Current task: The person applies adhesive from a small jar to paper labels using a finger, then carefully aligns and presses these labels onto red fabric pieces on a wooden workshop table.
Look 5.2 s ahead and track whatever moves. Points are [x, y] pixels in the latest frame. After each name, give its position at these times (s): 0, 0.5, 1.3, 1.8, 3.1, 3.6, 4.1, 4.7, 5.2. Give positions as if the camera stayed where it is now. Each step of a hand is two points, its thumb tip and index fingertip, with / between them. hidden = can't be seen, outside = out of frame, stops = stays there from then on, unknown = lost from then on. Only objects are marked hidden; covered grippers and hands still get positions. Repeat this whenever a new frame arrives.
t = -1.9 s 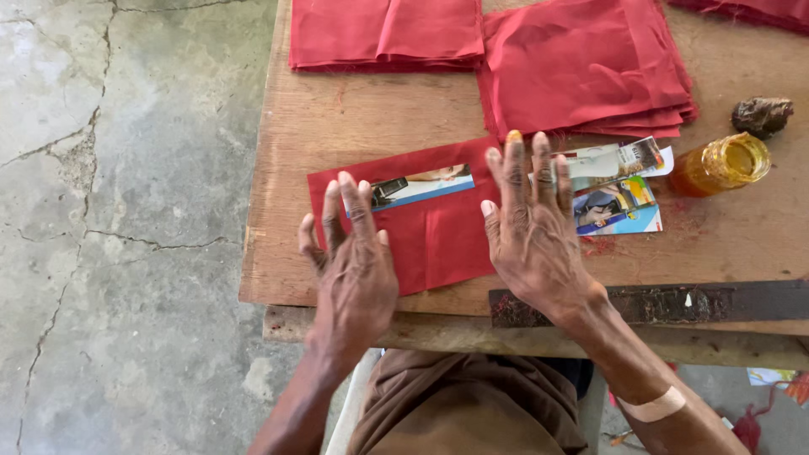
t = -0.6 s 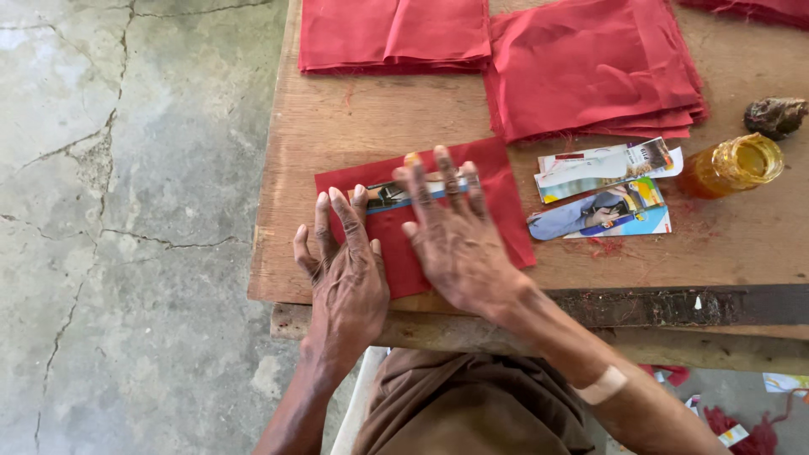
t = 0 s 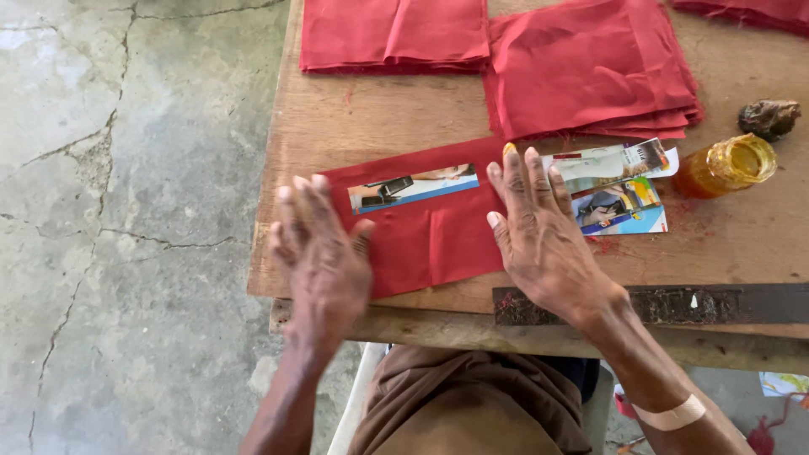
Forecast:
red fabric piece: [417, 225] [429, 248] [396, 179] [498, 193] [391, 19] [400, 24] hidden hidden hidden
paper label with blue edge: [413, 187] [434, 192] [405, 155] [468, 175] outside outside hidden hidden hidden
paper label with blue-shirt picture and green edge: [602, 206] [602, 206] [602, 206] [602, 206] [602, 206] [602, 206] [602, 206] [720, 201] [756, 175]
left hand: [359, 222]/[306, 180] [372, 211]/[329, 136] [340, 132]/[211, 17] [429, 222]/[305, 18] outside [333, 1]/outside [573, 190]/[553, 178] [574, 203]/[582, 172] [596, 193]/[594, 178]
right hand: [490, 217]/[506, 150] [421, 219]/[395, 69] [472, 182]/[490, 38] [551, 102]/outside outside [568, 48]/outside [583, 281]/[580, 231] [719, 236]/[749, 171] [701, 219]/[722, 163]

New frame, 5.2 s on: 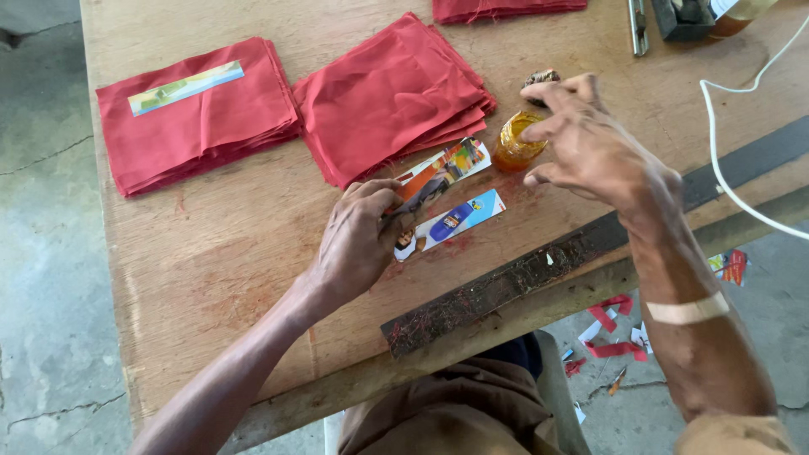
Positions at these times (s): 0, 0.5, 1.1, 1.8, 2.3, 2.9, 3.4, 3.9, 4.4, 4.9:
paper label with blue-shirt picture and green edge: [423, 196] [444, 199] [482, 230] [505, 285] [503, 289] [489, 290] stops
paper label with blue bottle picture: [451, 222] [451, 222] [466, 210] [454, 219] stops
left hand: [412, 213]/[403, 202] [409, 217]/[408, 206] [457, 243]/[449, 218] [478, 298]/[463, 264] [479, 302]/[464, 270] [429, 294]/[430, 260] [401, 281]/[393, 266] [397, 290]/[387, 274] [392, 285]/[386, 270] [390, 285]/[385, 269]
right hand: [526, 193]/[522, 142] [545, 183]/[542, 133] [580, 274]/[606, 212] [545, 355]/[561, 267] [525, 356]/[552, 265] [489, 372]/[488, 292] [464, 397]/[460, 333] [526, 340]/[545, 245] [479, 370]/[454, 298] [479, 363]/[446, 297]

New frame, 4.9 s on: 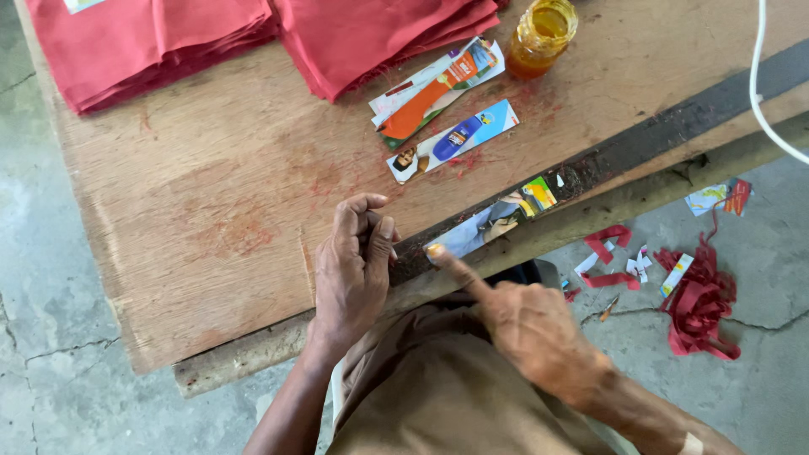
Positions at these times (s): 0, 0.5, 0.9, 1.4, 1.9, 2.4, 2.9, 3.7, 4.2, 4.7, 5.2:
paper label with blue-shirt picture and green edge: [490, 220] [490, 220] [498, 221] [491, 227] [526, 201] [625, 156] [489, 242] [459, 242] [473, 231] [481, 223] [486, 224]
left hand: [387, 218]/[381, 201] [388, 221]/[384, 205] [443, 281]/[444, 253] [437, 277]/[437, 264] [438, 266]/[428, 237] [438, 260]/[431, 243] [356, 124]/[334, 134] outside outside outside outside
right hand: [483, 299]/[448, 231] [519, 295]/[503, 220] [526, 281]/[487, 222] [528, 278]/[538, 205] [461, 240]/[465, 229] [671, 158]/[688, 145] [521, 256]/[522, 235] [498, 250]/[502, 234] [511, 238]/[515, 219] [517, 231]/[522, 213] [531, 226]/[538, 207]

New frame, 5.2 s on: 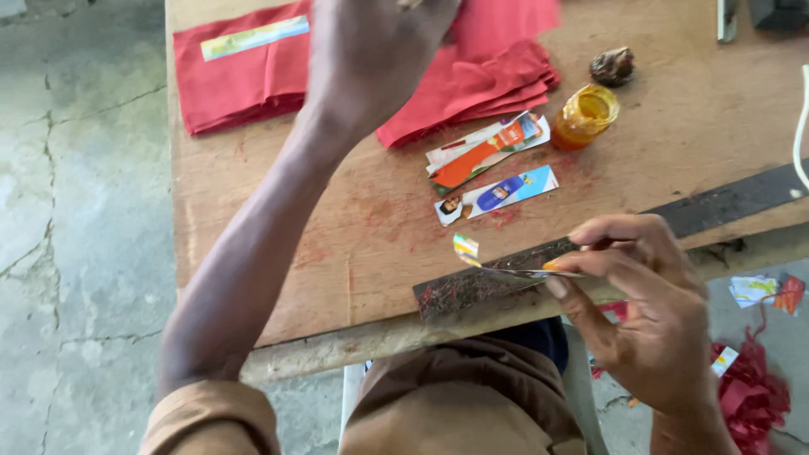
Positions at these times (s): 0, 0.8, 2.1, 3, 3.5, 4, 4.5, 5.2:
paper label with blue-shirt picture and green edge: [512, 272] [473, 271] [469, 257] [477, 260] [473, 270] [482, 256] stops
red fabric piece: [493, 25] [332, 246] [289, 247] [312, 256] [332, 249] [317, 255] [307, 253] [325, 253]
left hand: [419, 22]/[400, 15] [269, 313]/[242, 247] [324, 261]/[324, 242] [394, 251]/[369, 203] [305, 230]/[298, 198] [257, 231]/[210, 192] [240, 236]/[180, 193] [416, 279]/[399, 216]
right hand: [553, 281]/[560, 265] [516, 271]/[520, 249] [505, 261]/[516, 245] [514, 259]/[525, 246] [536, 261]/[542, 248] [536, 248]/[538, 235] [531, 249]/[535, 238] [537, 253]/[540, 243]

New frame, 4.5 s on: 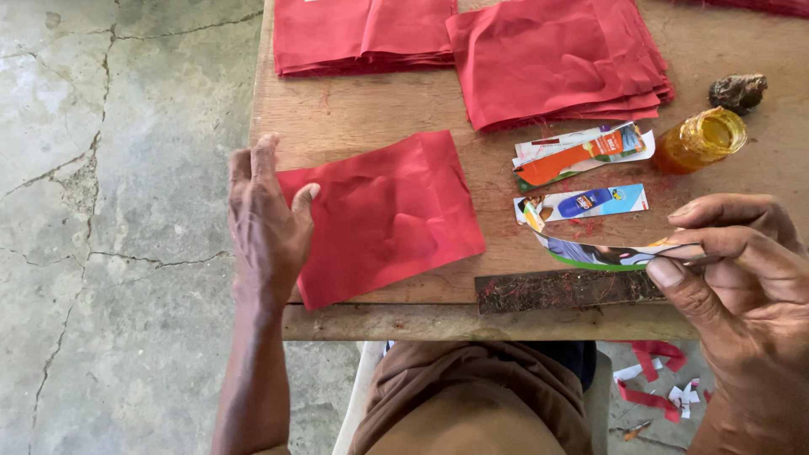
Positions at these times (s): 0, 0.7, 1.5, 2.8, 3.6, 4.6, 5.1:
paper label with blue-shirt picture and green edge: [597, 255] [600, 259] [601, 258] [435, 169] [386, 193] [396, 190] [387, 192]
red fabric piece: [379, 219] [402, 222] [407, 223] [404, 229] [397, 230] [406, 226] [397, 225]
left hand: [318, 187]/[275, 130] [492, 267]/[493, 199] [390, 218]/[355, 165] [351, 193]/[343, 194] [333, 208]/[325, 210] [298, 201]/[244, 166] [327, 206]/[252, 160]
right hand: [657, 261]/[666, 251] [662, 267]/[671, 257] [662, 265]/[675, 257] [523, 167]/[526, 159] [442, 183]/[450, 180] [515, 193]/[532, 142] [484, 204]/[502, 141]

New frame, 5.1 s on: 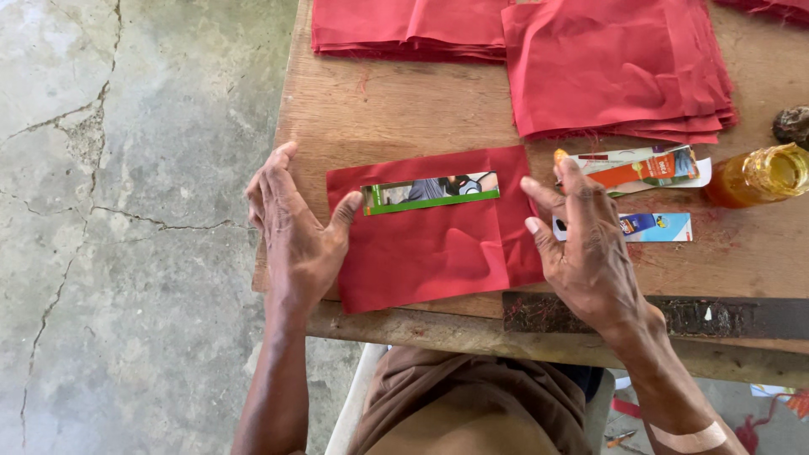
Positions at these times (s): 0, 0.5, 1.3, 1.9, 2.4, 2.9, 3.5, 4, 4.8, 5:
paper label with blue-shirt picture and green edge: [430, 193] [432, 193] [425, 192] [429, 197] [454, 193] [451, 200] [462, 171] [476, 171] [502, 92] outside
red fabric piece: [436, 230] [438, 230] [431, 231] [428, 229] [451, 245] [446, 224] [442, 203] [510, 198] [497, 134] [450, 31]
left hand: [362, 201]/[287, 145] [379, 203]/[295, 140] [466, 234]/[438, 175] [394, 243]/[367, 186] [392, 203]/[354, 123] [434, 208]/[372, 72] [406, 155]/[305, 33] [430, 217]/[320, 22] [404, 114]/[380, 40] [359, 10]/outside
right hand: [532, 217]/[566, 153] [403, 245]/[419, 171] [496, 228]/[523, 165] [439, 240]/[449, 176] [463, 209]/[469, 96] [436, 226]/[422, 68] [492, 202]/[524, 55] [583, 128]/outside [619, 101]/outside outside

